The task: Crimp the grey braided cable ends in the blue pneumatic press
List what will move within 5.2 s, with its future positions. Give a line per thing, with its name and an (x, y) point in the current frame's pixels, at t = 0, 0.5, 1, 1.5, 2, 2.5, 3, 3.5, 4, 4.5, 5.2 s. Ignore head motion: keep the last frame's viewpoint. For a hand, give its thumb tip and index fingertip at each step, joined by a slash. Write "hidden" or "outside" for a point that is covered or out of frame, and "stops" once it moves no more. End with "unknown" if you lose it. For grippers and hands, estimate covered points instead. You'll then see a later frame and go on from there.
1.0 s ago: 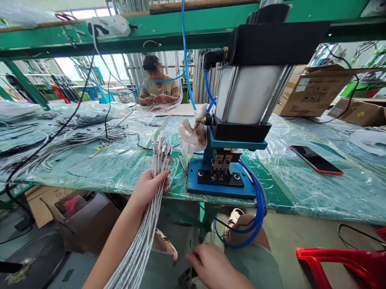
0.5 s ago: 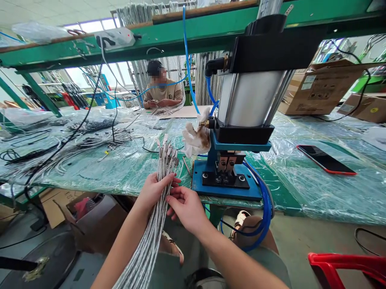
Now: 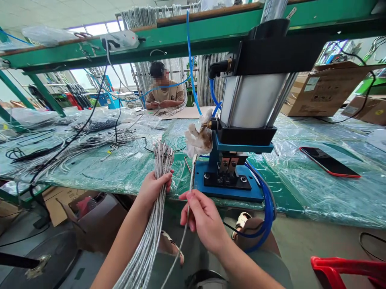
bundle of grey braided cables: (154, 223) (156, 221) (157, 219) stops
grey braided cable: (186, 221) (215, 238) (220, 230) (214, 228) (213, 226) (214, 225) (216, 225) (229, 230) (227, 228) (224, 226) (223, 226)
right hand: (185, 195)/(179, 203) (208, 217)/(203, 237) (225, 194)/(212, 216) (224, 189)/(217, 205) (223, 184)/(217, 199) (224, 185)/(216, 196) (225, 188)/(217, 194) (220, 193)/(222, 215) (221, 186)/(224, 206) (221, 181)/(223, 198) (221, 181)/(223, 198)

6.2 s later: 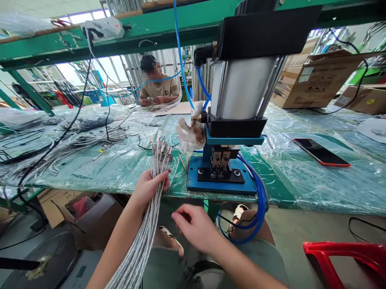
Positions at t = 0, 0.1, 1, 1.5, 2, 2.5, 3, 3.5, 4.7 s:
bundle of grey braided cables: (149, 221) (149, 221) (144, 224) (145, 220) (133, 218) (125, 231) (145, 204) (148, 202) (148, 203)
grey braided cable: hidden hidden (162, 219) (176, 213) (170, 203) (186, 190) (220, 228) (210, 221) (213, 211)
left hand: (170, 172)/(171, 173) (169, 172)/(170, 173) (165, 172)/(168, 169) (163, 180)/(165, 173) (141, 180)/(149, 176) (128, 224)/(143, 209) (158, 154)/(160, 158) (168, 160)/(167, 164) (167, 161)/(167, 163)
right hand: (174, 215)/(174, 223) (165, 199)/(164, 205) (160, 211)/(161, 192) (181, 170)/(179, 161) (169, 154)/(164, 158) (189, 171)/(180, 160) (214, 211)/(203, 225) (207, 205)/(201, 216) (214, 178)/(214, 192)

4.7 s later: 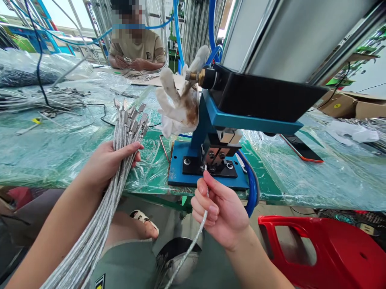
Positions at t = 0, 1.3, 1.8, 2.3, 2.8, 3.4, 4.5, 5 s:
bundle of grey braided cables: (106, 205) (103, 210) (103, 209) (102, 210) (103, 211) (103, 210) (101, 218) (102, 216)
grey braided cable: (203, 221) (214, 222) (216, 219) (214, 220) (212, 219) (213, 220) (194, 259) (195, 248)
right hand: (206, 173)/(207, 195) (207, 185)/(206, 215) (208, 172)/(210, 194) (207, 173)/(207, 194) (207, 173)/(205, 193) (210, 173)/(205, 188) (184, 248)/(179, 285) (190, 228)/(173, 257)

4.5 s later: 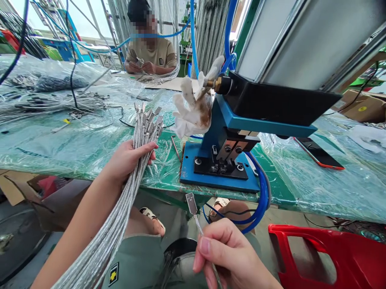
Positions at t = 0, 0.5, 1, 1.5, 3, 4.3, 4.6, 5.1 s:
bundle of grey braided cables: (122, 207) (123, 206) (123, 203) (125, 199) stops
grey braided cable: (206, 249) (207, 239) (211, 229) (215, 218) (211, 215) (218, 220) (217, 216) (224, 219)
right hand: (197, 238)/(192, 271) (203, 220)/(186, 246) (208, 208)/(195, 218) (217, 184)/(207, 200) (218, 172)/(217, 177) (219, 172)/(214, 181) (219, 177)/(208, 177) (222, 183)/(214, 195)

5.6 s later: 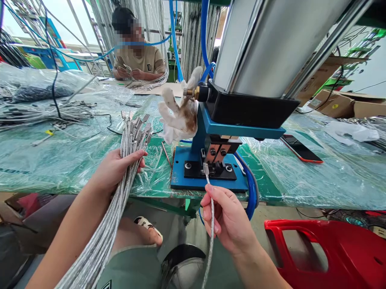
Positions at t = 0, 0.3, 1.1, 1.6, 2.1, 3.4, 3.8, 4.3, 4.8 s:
bundle of grey braided cables: (114, 210) (114, 210) (114, 213) (113, 213) (114, 213) (108, 222) (109, 223) (120, 275) (139, 270)
grey braided cable: (212, 223) (220, 223) (213, 223) (212, 224) (213, 223) (198, 245) (191, 249) outside outside
left hand: (146, 152)/(146, 155) (146, 152)/(146, 155) (146, 152)/(146, 155) (146, 153)/(146, 156) (145, 152)/(146, 155) (146, 154)/(146, 157) (140, 158)/(137, 156) (159, 278)/(159, 265) outside/(178, 273)
right hand: (208, 185)/(203, 206) (210, 181)/(208, 204) (207, 172)/(205, 191) (206, 173)/(205, 192) (206, 173)/(204, 191) (186, 231)/(183, 274) (174, 238)/(178, 283) outside outside

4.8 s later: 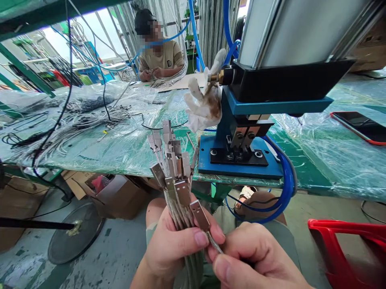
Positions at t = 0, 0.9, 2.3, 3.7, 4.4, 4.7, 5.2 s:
bundle of grey braided cables: (182, 221) (166, 220) (165, 193) (155, 200) (154, 199) stops
grey braided cable: (223, 257) (211, 228) (239, 202) (235, 206) (231, 210) (212, 201) (219, 206)
left hand: (206, 237)/(212, 228) (172, 201)/(183, 201) (181, 147)/(179, 150) (166, 140)/(168, 143) stops
right hand: (223, 266)/outside (203, 218)/(210, 238) (233, 159)/(230, 176) (233, 162)/(229, 177) (237, 170)/(226, 183) (233, 165)/(223, 168) (234, 160)/(228, 166)

